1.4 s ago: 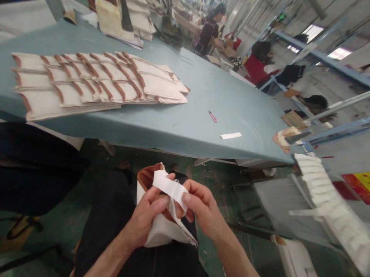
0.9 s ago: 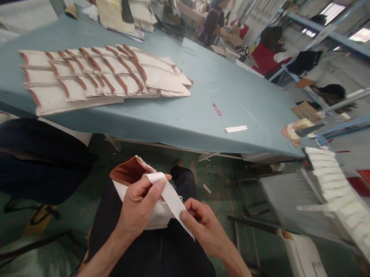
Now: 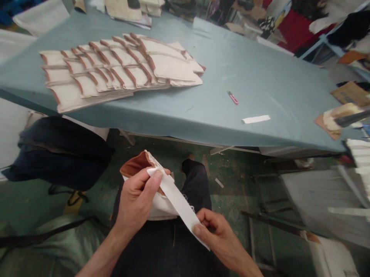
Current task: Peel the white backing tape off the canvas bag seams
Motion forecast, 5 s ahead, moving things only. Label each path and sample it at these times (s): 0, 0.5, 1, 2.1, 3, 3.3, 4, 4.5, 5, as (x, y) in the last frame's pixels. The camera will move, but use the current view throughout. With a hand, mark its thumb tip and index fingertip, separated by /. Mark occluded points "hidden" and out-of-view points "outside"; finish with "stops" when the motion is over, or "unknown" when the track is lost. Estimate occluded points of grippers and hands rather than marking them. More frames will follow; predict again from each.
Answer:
cream canvas bag with brown lining: (150, 191) (148, 187) (161, 188) (150, 192) (154, 192) (154, 191) (144, 198) (135, 201) (144, 210)
long white tape strip: (178, 202) (174, 194) (175, 193) (173, 195) (178, 199) (178, 194) (167, 199) (149, 204) (164, 203)
left hand: (161, 171)/(166, 175) (151, 165)/(157, 167) (175, 194)/(186, 190) (154, 177)/(163, 176) (174, 194)/(174, 198) (170, 196)/(172, 197) (123, 183)/(144, 199) (136, 211)/(136, 213) (152, 197)/(155, 199)
right hand: (191, 224)/(198, 233) (198, 222)/(204, 234) (196, 209)/(190, 185) (174, 195)/(177, 201) (178, 201)/(178, 188) (167, 201)/(174, 199) (166, 189)/(168, 197) (149, 201)/(151, 205) (166, 197)/(164, 200)

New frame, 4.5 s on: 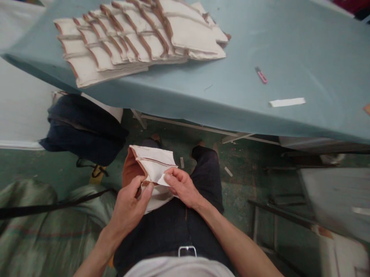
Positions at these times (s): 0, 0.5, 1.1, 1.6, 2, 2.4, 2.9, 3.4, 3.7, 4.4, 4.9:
cream canvas bag with brown lining: (150, 175) (162, 182) (179, 183) (186, 187) (181, 185) (177, 185) stops
long white tape strip: (164, 179) (182, 178) (202, 180) (210, 182) (202, 177) (195, 176) stops
left hand: (152, 185)/(151, 186) (168, 171)/(171, 174) (186, 172)/(194, 177) (191, 169)/(196, 175) (191, 171)/(197, 175) (187, 170)/(193, 174) (185, 170)/(192, 173) (183, 169)/(191, 171) stops
right hand: (165, 175)/(165, 181) (185, 171)/(181, 175) (205, 174)/(198, 176) (204, 176)/(201, 181) (197, 170)/(194, 175) (188, 170)/(189, 172) (188, 169)/(187, 170) (190, 168)/(188, 170) stops

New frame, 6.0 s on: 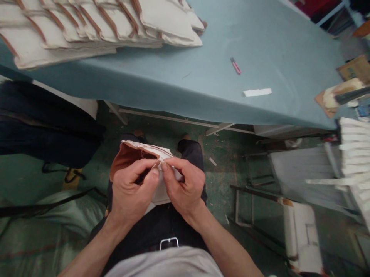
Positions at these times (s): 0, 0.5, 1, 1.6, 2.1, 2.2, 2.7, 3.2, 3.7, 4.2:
cream canvas bag with brown lining: (148, 171) (150, 173) (148, 170) (147, 174) (157, 177) (159, 178) (167, 177) (172, 177) (168, 179) (166, 179)
long white tape strip: (172, 171) (174, 171) (173, 173) (172, 175) (170, 198) (171, 197) (176, 193) (176, 193) (170, 188) (164, 190)
left hand: (157, 168)/(164, 169) (154, 172)/(163, 169) (157, 178)/(163, 176) (161, 166)/(167, 170) (157, 167)/(158, 174) (156, 168)/(156, 177) (168, 166)/(159, 175) (170, 161)/(156, 174) (163, 165)/(150, 175) (164, 161)/(141, 175)
right hand: (164, 163)/(160, 166) (165, 162)/(161, 168) (162, 168)/(166, 167) (179, 153)/(166, 151) (168, 167)/(179, 168) (172, 164)/(182, 168) (177, 160)/(184, 166) (169, 154)/(186, 162) (177, 153)/(184, 163) (169, 156)/(175, 161)

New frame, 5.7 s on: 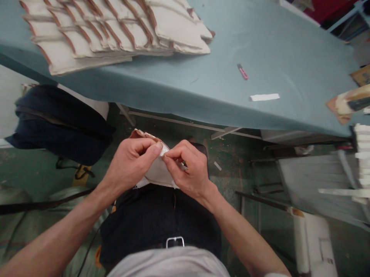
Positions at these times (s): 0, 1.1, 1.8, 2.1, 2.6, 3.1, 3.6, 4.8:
cream canvas bag with brown lining: (157, 164) (163, 170) (157, 161) (162, 167) (167, 177) (165, 191) (173, 195) (178, 161)
long white tape strip: (165, 154) (174, 162) (172, 170) (177, 181) (174, 187) (179, 201) (181, 202) (189, 176)
left hand: (162, 147)/(153, 163) (175, 153)/(165, 160) (162, 163)/(152, 176) (167, 170)/(154, 184) (165, 171)/(142, 184) unknown
right hand: (167, 155)/(167, 164) (173, 157)/(168, 158) (181, 160)/(175, 150) (173, 166)/(157, 152) (171, 168)/(170, 164) (156, 174)/(177, 174) (172, 171)/(178, 172) (181, 153)/(196, 150)

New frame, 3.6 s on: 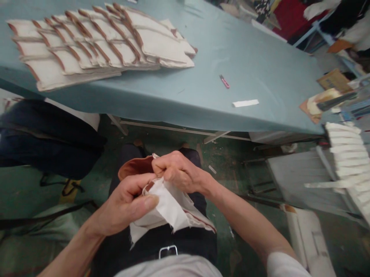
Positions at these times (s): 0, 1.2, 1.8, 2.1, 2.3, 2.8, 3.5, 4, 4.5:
cream canvas bag with brown lining: (161, 200) (164, 168) (155, 177) (152, 178) (152, 181) (145, 181) (148, 184) (156, 185) (157, 182)
long white tape strip: (169, 206) (174, 181) (163, 198) (161, 197) (155, 197) (158, 198) (152, 202) (138, 199) (132, 195)
left hand: (161, 198)/(156, 203) (162, 153)/(167, 161) (151, 159)/(162, 160) (149, 169)/(164, 171) (146, 168)/(163, 171) (149, 162)/(147, 175) (160, 164)/(145, 174) (143, 163)/(126, 179) (133, 157)/(110, 178)
right hand: (157, 177)/(167, 178) (165, 160)/(180, 156) (164, 164)/(174, 164) (165, 166)/(169, 169) (163, 162)/(166, 164) (172, 166)/(168, 170) (169, 166)/(170, 174) (172, 177)/(180, 177) (181, 179)/(190, 166)

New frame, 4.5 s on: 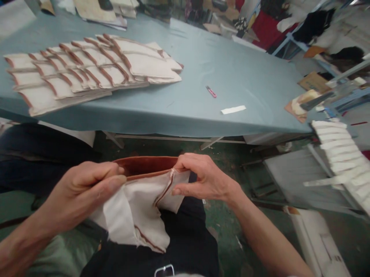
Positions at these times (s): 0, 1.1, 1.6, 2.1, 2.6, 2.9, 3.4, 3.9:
cream canvas bag with brown lining: (145, 200) (162, 201) (163, 200) (162, 201) (159, 201) (157, 202) (154, 195) (143, 183)
long white tape strip: (119, 216) (129, 201) (131, 199) (130, 200) (126, 201) (123, 201) hidden hidden
left hand: (120, 176)/(97, 200) (156, 175)/(162, 182) (157, 176)/(159, 182) (158, 178)/(159, 185) (157, 175)/(151, 186) (153, 175)/(147, 188) (147, 162)/(144, 179) (143, 168)/(149, 179)
right hand: (167, 196)/(178, 180) (160, 174)/(173, 177) (162, 178)/(172, 176) (163, 178)/(169, 181) (161, 175)/(165, 180) (160, 172)/(161, 174) (157, 161)/(159, 157) (156, 180)/(157, 177)

